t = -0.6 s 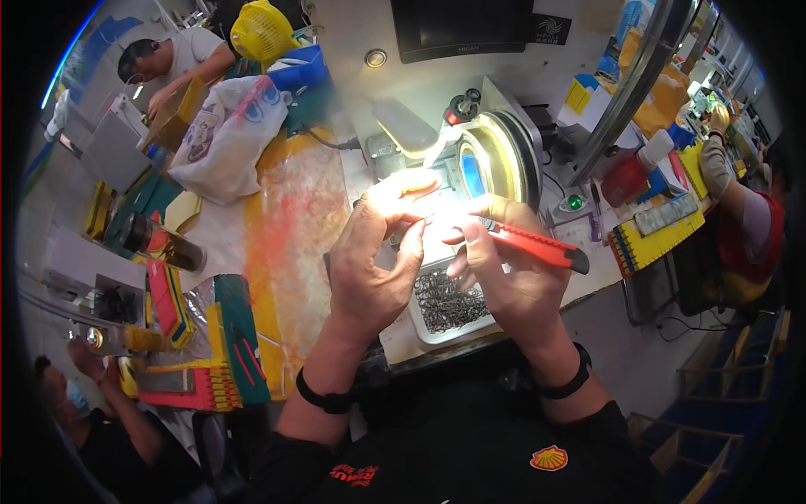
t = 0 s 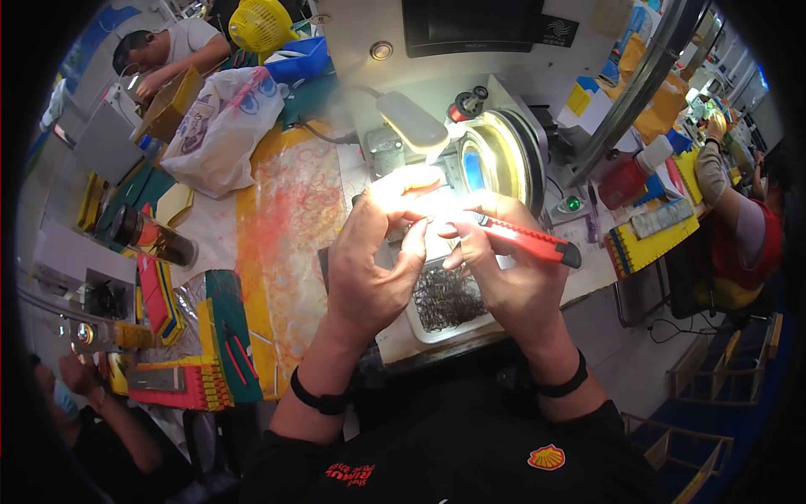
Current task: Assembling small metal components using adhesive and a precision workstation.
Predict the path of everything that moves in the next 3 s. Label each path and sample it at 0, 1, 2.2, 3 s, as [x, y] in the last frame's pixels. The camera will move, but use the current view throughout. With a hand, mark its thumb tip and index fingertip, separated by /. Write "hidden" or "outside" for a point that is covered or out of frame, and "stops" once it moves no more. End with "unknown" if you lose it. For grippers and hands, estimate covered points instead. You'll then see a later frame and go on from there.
red utility knife: [523, 239] [544, 259] stops
small metal component: [429, 219] [414, 213] [447, 199] [397, 207]
left hand: [421, 226]/[422, 192] [416, 222]/[411, 208] [442, 218]/[444, 206] [364, 207]/[375, 189]
right hand: [457, 229]/[459, 212] [565, 237]/[568, 213] [564, 168]/[564, 152] [710, 222]/[707, 207]

